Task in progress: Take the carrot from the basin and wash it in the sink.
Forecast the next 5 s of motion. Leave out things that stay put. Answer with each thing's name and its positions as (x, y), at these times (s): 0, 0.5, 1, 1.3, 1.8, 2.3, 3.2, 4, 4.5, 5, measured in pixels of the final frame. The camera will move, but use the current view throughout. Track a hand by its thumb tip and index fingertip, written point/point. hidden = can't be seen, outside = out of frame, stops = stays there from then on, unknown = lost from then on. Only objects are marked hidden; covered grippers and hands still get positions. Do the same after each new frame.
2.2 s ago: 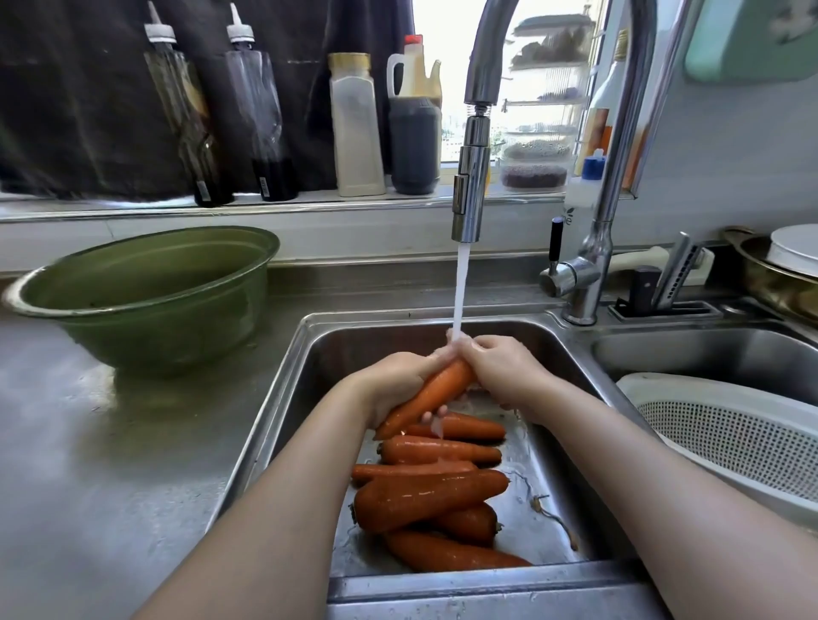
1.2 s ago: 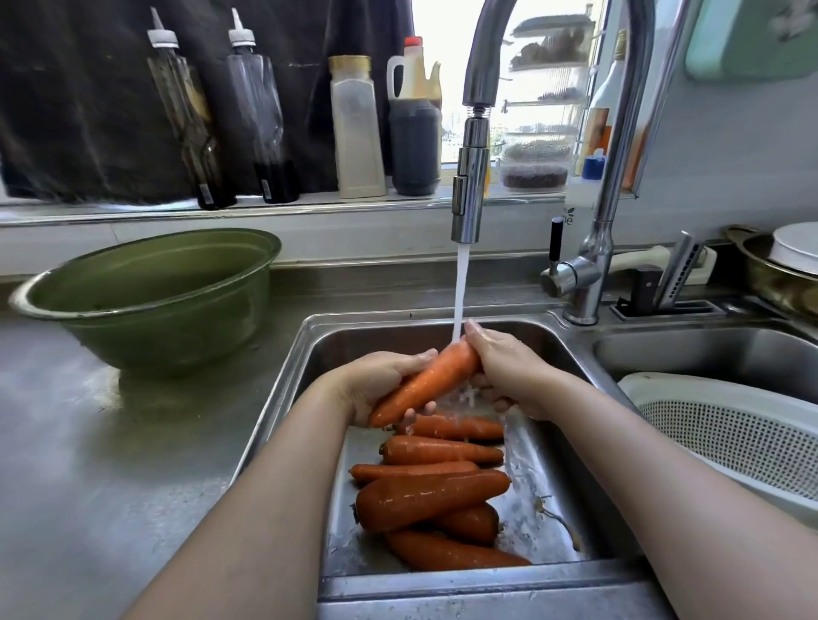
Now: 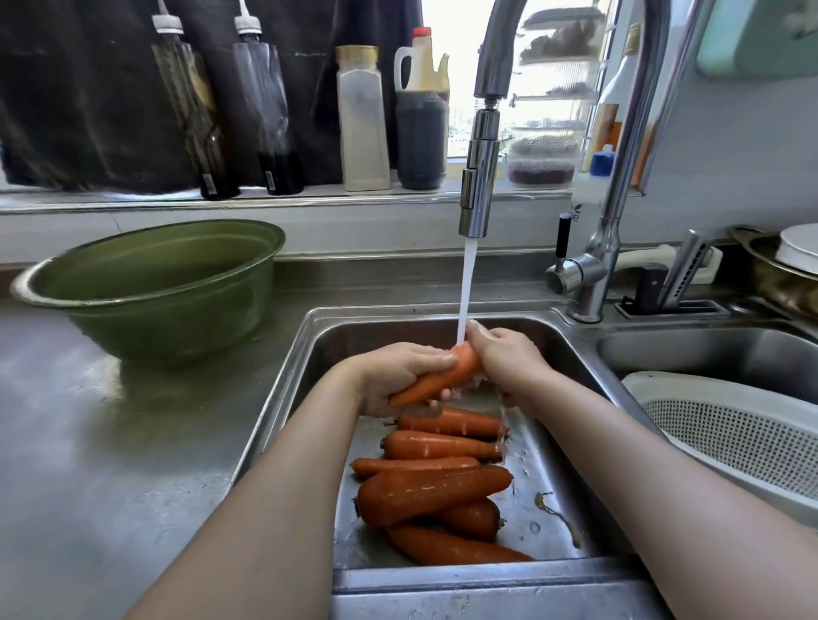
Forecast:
tapered orange carrot: (437, 376) (453, 376) (455, 369) (451, 374) (453, 371) (457, 363) (478, 346) stops
left hand: (456, 358)/(465, 372) (458, 358)/(475, 372) (468, 346)/(472, 372) (456, 369)/(471, 369) (448, 388)/(472, 367) (462, 342)/(458, 371) (452, 353)/(461, 353) (447, 347)/(466, 358) (452, 340)/(465, 356) (454, 336)/(467, 351)
right hand: (468, 315)/(465, 348) (484, 317)/(492, 353) (478, 315)/(483, 356) (475, 314)/(483, 351) (478, 311)/(481, 348) (468, 315)/(470, 344) (515, 316)/(504, 321) (519, 311)/(514, 322) stops

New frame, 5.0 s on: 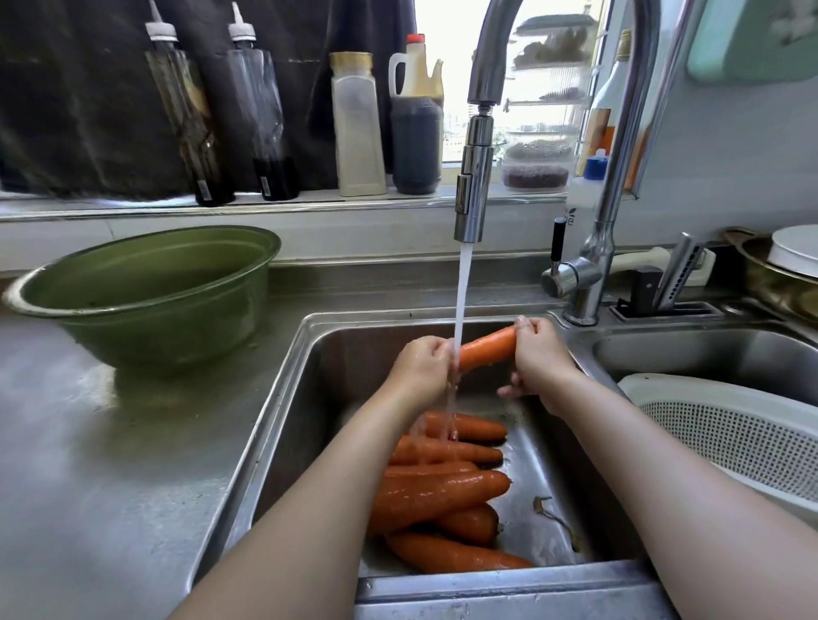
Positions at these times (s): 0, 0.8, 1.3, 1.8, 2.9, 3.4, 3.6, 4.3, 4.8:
tapered orange carrot: (478, 352) (479, 353) (492, 350) (469, 360) (424, 382) (435, 377) (423, 369) (434, 372) (428, 365)
left hand: (451, 341)/(464, 356) (439, 351)/(458, 353) (471, 360)/(476, 351) (419, 369)/(450, 367) (420, 352)/(419, 407) (436, 358)/(431, 385) (413, 345)/(418, 396) (451, 367)/(452, 381) (449, 398)/(441, 393)
right hand: (516, 315)/(512, 327) (514, 312)/(511, 324) (533, 315)/(525, 323) (504, 319)/(497, 326) (439, 348)/(430, 367) (475, 331)/(460, 360) (463, 335)/(444, 355) (439, 341)/(452, 344) (437, 321)/(420, 337)

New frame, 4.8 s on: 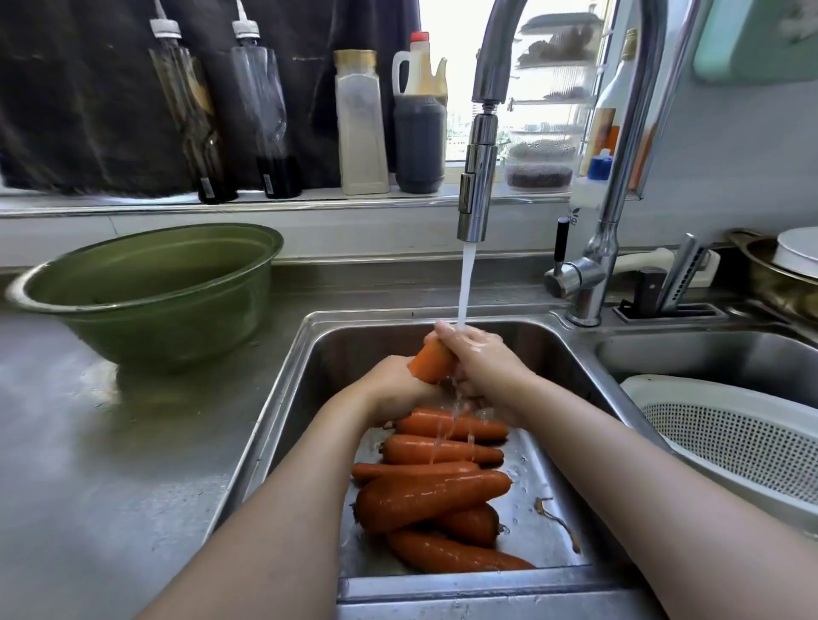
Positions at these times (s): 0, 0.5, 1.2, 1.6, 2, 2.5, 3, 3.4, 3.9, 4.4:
tapered orange carrot: (429, 364) (440, 363) (435, 389) (429, 380) (448, 363) (485, 353) (440, 356) (414, 365) (407, 358) (441, 445)
left hand: (450, 398)/(442, 393) (455, 395)/(450, 394) (450, 335)/(465, 401) (441, 346)/(464, 387) (440, 349)/(448, 372) (441, 342)/(450, 342) (393, 329)/(399, 348) (368, 349)/(368, 365) (359, 344)/(365, 353) (424, 444)/(424, 435)
right hand: (439, 320)/(423, 336) (443, 313)/(437, 334) (454, 326)/(439, 323) (465, 323)/(443, 321) (484, 320)/(466, 331) (524, 332)/(511, 351) (491, 360)/(470, 370) (459, 363)/(458, 365) (459, 361)/(460, 350) (483, 440)/(481, 431)

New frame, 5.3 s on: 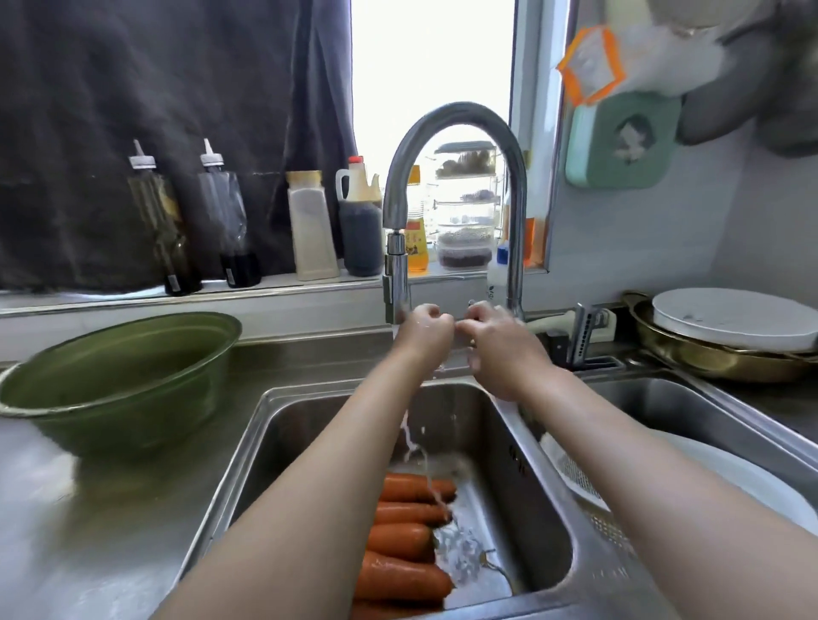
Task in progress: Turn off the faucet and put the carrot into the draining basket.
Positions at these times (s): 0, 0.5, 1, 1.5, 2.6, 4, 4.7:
medium orange carrot: (412, 488) (412, 488) (412, 488) (399, 486) (485, 419) (635, 497) (635, 497)
slender orange carrot: (361, 535) (361, 535) (361, 535) (361, 535) (361, 535) (361, 535) (376, 513)
left hand: (447, 322)/(443, 316) (506, 315)/(501, 307) (453, 385)/(439, 372) (386, 487)/(388, 477) (484, 427)/(482, 408) (414, 461)/(415, 456) (386, 513)/(390, 474)
right hand: (471, 348)/(450, 326) (511, 342)/(476, 301) (470, 373)/(461, 359) (407, 509)/(404, 490) (492, 430)/(489, 424) (438, 453)/(433, 457) (400, 533)/(410, 516)

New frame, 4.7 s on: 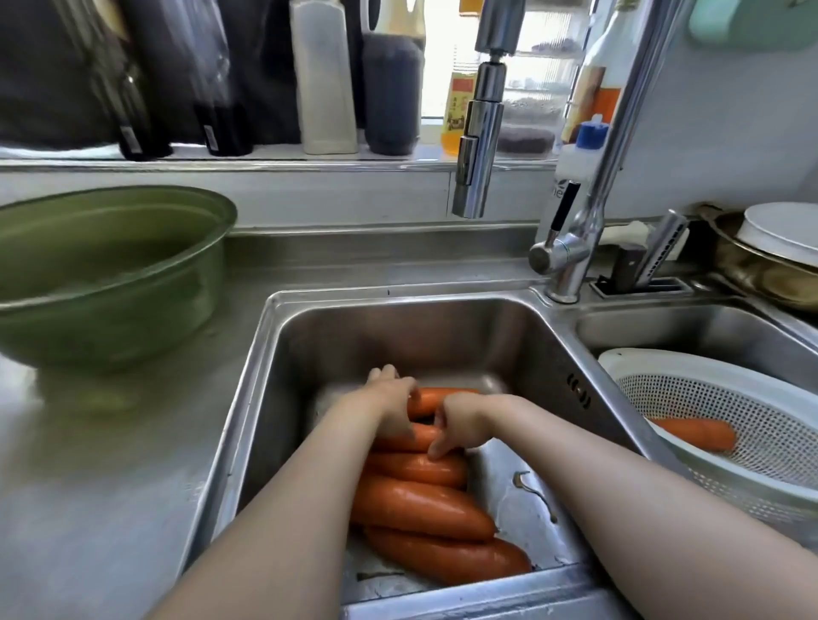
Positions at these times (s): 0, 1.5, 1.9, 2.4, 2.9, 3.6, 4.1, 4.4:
slender orange carrot: (412, 437) (723, 461) (720, 455) stops
plump orange carrot: (437, 400) (437, 400) (437, 400) (435, 434) (425, 425) (612, 343) (742, 421) (745, 421)
left hand: (417, 434)/(417, 393) (686, 416)/(680, 410) (582, 352)/(578, 346) (413, 422)/(413, 396) (413, 445)/(421, 402) (590, 354)/(582, 307) (708, 421)/(687, 402) (707, 415)/(689, 402)
right hand: (431, 453)/(439, 435) (729, 461)/(693, 441) (624, 342)/(607, 346) (453, 424)/(435, 398) (434, 439)/(431, 422) (609, 360)/(594, 329) (724, 425)/(710, 407) (713, 415)/(695, 393)

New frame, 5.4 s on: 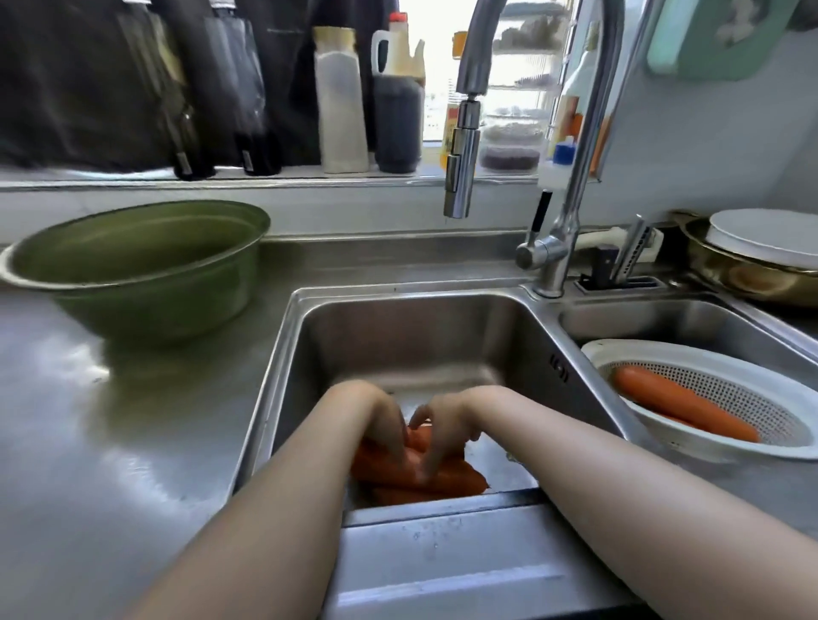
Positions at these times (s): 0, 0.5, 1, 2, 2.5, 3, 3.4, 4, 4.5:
tapered orange carrot: (419, 438) (419, 438) (419, 438) (419, 438) (419, 438) (419, 438) (423, 435) (498, 337) (710, 349)
large thick orange carrot: (409, 468) (409, 419) (497, 343) (682, 400) stops
left hand: (405, 467)/(400, 445) (401, 443)/(407, 404) (498, 358)/(502, 325) (633, 360)/(627, 352) (430, 399)/(428, 394) (411, 444)/(416, 413) (411, 446)/(418, 418) (481, 358)/(485, 325) (660, 354)/(664, 329)
right hand: (418, 479)/(412, 433) (435, 424)/(428, 410) (519, 370)/(521, 335) (643, 369)/(641, 369) (446, 411)/(449, 402) (425, 462)/(441, 442) (424, 457)/(448, 440) (499, 363)/(489, 328) (700, 374)/(692, 353)

